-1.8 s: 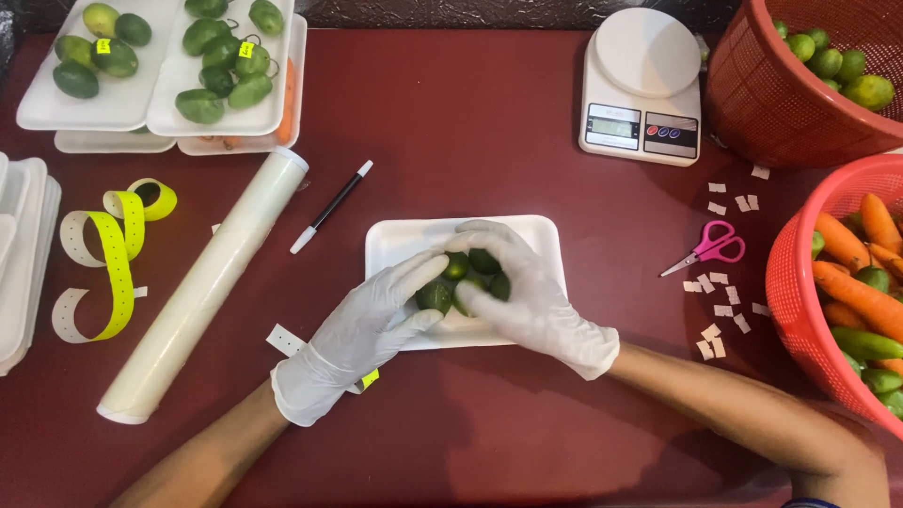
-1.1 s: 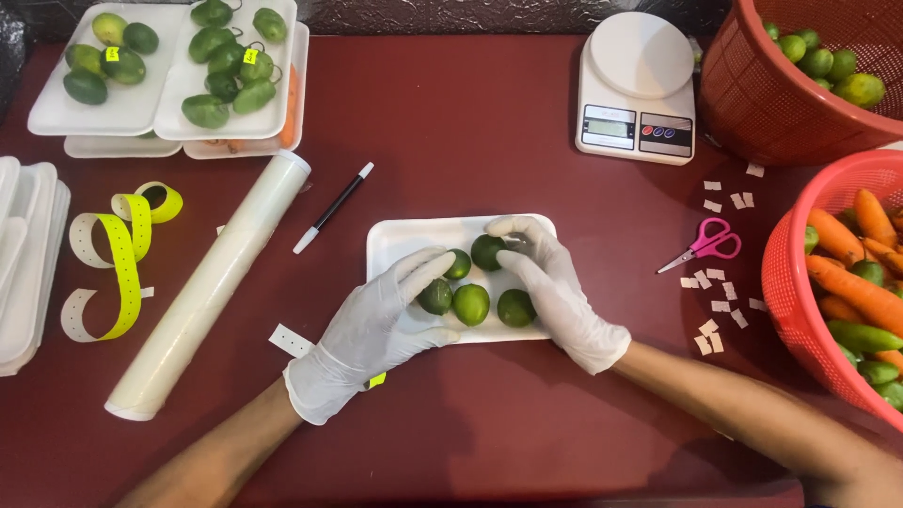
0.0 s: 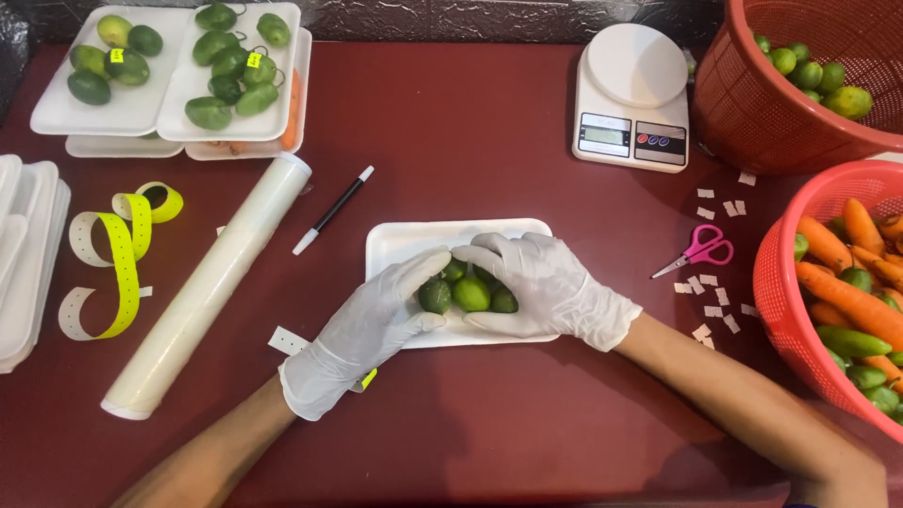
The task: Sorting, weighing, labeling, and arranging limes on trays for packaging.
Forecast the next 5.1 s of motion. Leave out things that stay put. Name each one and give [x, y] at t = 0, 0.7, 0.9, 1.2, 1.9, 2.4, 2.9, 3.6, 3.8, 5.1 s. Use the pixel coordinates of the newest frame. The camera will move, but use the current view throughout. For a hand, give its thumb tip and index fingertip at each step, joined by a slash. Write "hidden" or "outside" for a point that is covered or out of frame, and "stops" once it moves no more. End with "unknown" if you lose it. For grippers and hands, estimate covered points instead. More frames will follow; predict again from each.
white foam tray: [463, 284] [463, 284] [463, 284] [463, 284] [463, 284] [463, 284] [463, 284] [478, 291] [487, 289] [492, 290]
dark mottled lime: [435, 295] [428, 289] [428, 289] [428, 290] [424, 293] [425, 293] [425, 293] [477, 319] [507, 329] [505, 314]
small dark green lime: [453, 268] [449, 260] [448, 263] [447, 265] [442, 266] [445, 265] [445, 265] [467, 282] [481, 295] [481, 291]
round dark green lime: [483, 268] [483, 260] [482, 263] [482, 264] [477, 265] [476, 262] [479, 249] [474, 248] [470, 254] [480, 256]
bright green lime: [471, 294] [465, 287] [465, 291] [463, 293] [460, 297] [459, 297] [463, 300] [503, 290] [514, 285] [512, 281]
olive green lime: [504, 299] [498, 288] [499, 290] [498, 290] [495, 290] [500, 285] [505, 291] [521, 250] [526, 237] [509, 248]
left hand: [440, 328]/[447, 258] [444, 319]/[441, 254] [445, 323]/[442, 257] [444, 323]/[440, 260] [448, 331]/[437, 255] [448, 333]/[433, 252] [395, 264]/[394, 220] [400, 267]/[378, 303] [421, 292]/[397, 326] [463, 311]/[467, 246]
right hand: [467, 328]/[458, 255] [465, 320]/[456, 246] [469, 324]/[454, 249] [467, 324]/[455, 253] [465, 328]/[452, 254] [467, 325]/[450, 246] [521, 291]/[511, 252] [572, 276]/[572, 271] [564, 251]/[561, 245] [504, 319]/[512, 239]

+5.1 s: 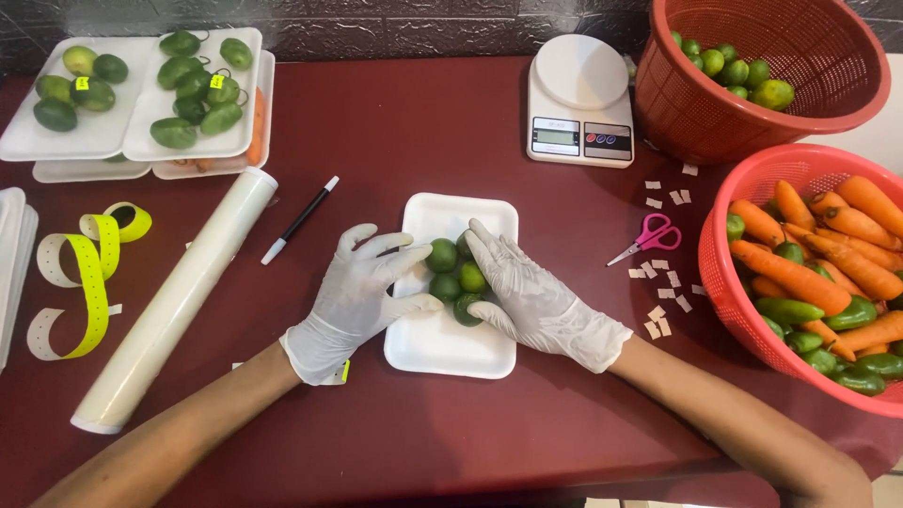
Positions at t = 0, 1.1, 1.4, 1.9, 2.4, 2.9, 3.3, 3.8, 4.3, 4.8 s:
white foam tray: [453, 285] [453, 285] [453, 288] [477, 276] [532, 264] [572, 266] [585, 262] stops
dark mottled lime: [468, 309] [463, 315] [464, 313] [494, 297] [555, 283] [595, 289] [608, 282] stops
small dark green lime: [444, 288] [441, 292] [440, 292] [465, 282] [524, 270] [563, 273] [576, 268] stops
round dark green lime: [442, 255] [434, 259] [429, 258] [445, 253] [500, 243] [544, 243] [560, 238] stops
bright green lime: [473, 277] [475, 276] [477, 277] [496, 262] [551, 249] [594, 253] [605, 249] stops
olive green lime: [467, 246] [473, 237] [477, 233] [482, 220] [532, 209] [577, 213] [589, 208] stops
black marker with white ends: [301, 220] [301, 220] [301, 220] [301, 220] [301, 220] [301, 220] [301, 220] [301, 220] [301, 220] [304, 239]
left hand: [429, 310]/[428, 246] [417, 308]/[402, 220] [406, 260]/[407, 218] [421, 260]/[422, 232] [475, 253]/[469, 231] [512, 254]/[512, 230] [526, 251]/[524, 223] [320, 238]/[311, 222] [261, 261]/[247, 236] [297, 246]/[283, 254]
right hand: [469, 314]/[470, 237] [503, 315]/[500, 240] [495, 381]/[501, 342] [544, 347]/[548, 337] [613, 333]/[614, 328] [666, 332]/[636, 318] [666, 332]/[655, 318] [545, 364]/[543, 331] [501, 303]/[498, 285] [509, 300]/[507, 274]

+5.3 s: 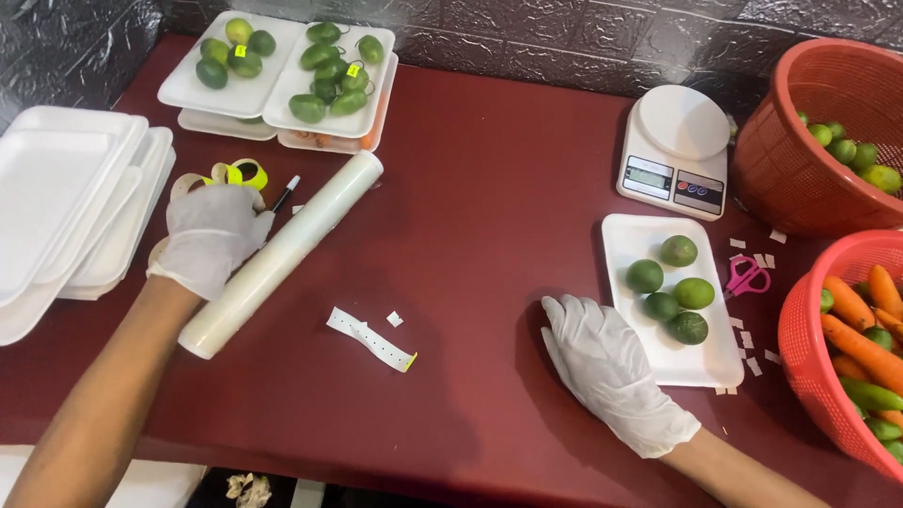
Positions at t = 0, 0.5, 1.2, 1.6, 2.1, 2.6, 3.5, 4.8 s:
black marker with white ends: [271, 210] [280, 212] [310, 217] stops
roll of plastic wrap: [282, 254] [294, 250] [560, 218] [567, 217] [561, 218] [566, 183] [560, 140] [544, 120]
left hand: [261, 218]/[260, 231] [343, 202]/[325, 195] [583, 234]/[572, 176] [581, 235]/[583, 175] [591, 214]/[602, 154] [586, 203]/[596, 129] [582, 160]/[591, 78] [568, 132]/[564, 48]
right hand: [550, 326]/[551, 305] [519, 274]/[517, 239] [647, 162]/[621, 157] [670, 146]/[655, 159] [706, 123]/[680, 126] [620, 173]/[603, 173] [569, 183]/[566, 191] [553, 201]/[549, 185]

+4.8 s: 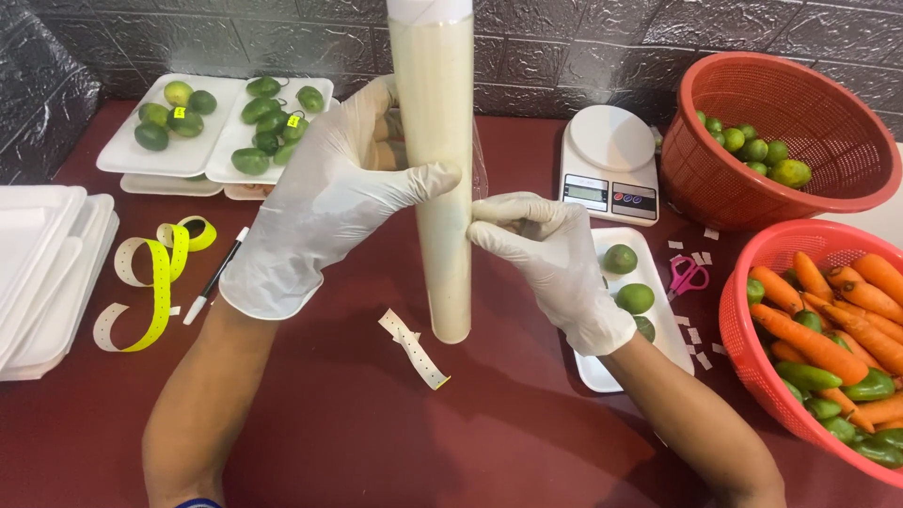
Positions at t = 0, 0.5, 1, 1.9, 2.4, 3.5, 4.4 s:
roll of plastic wrap: [440, 164] [432, 164] [423, 162] [420, 167] [425, 163] [410, 159] [405, 151]
left hand: [458, 174]/[450, 98] [440, 171]/[445, 105] [431, 149]/[427, 90] [420, 163]/[427, 98] [438, 171]/[443, 98] [408, 141]/[406, 77] [405, 136]/[403, 73]
right hand: [470, 232]/[466, 217] [485, 204]/[483, 213] [446, 265]/[437, 230] [466, 250]/[433, 229] [464, 242]/[459, 236] [437, 291]/[446, 198] [449, 248]/[447, 236]

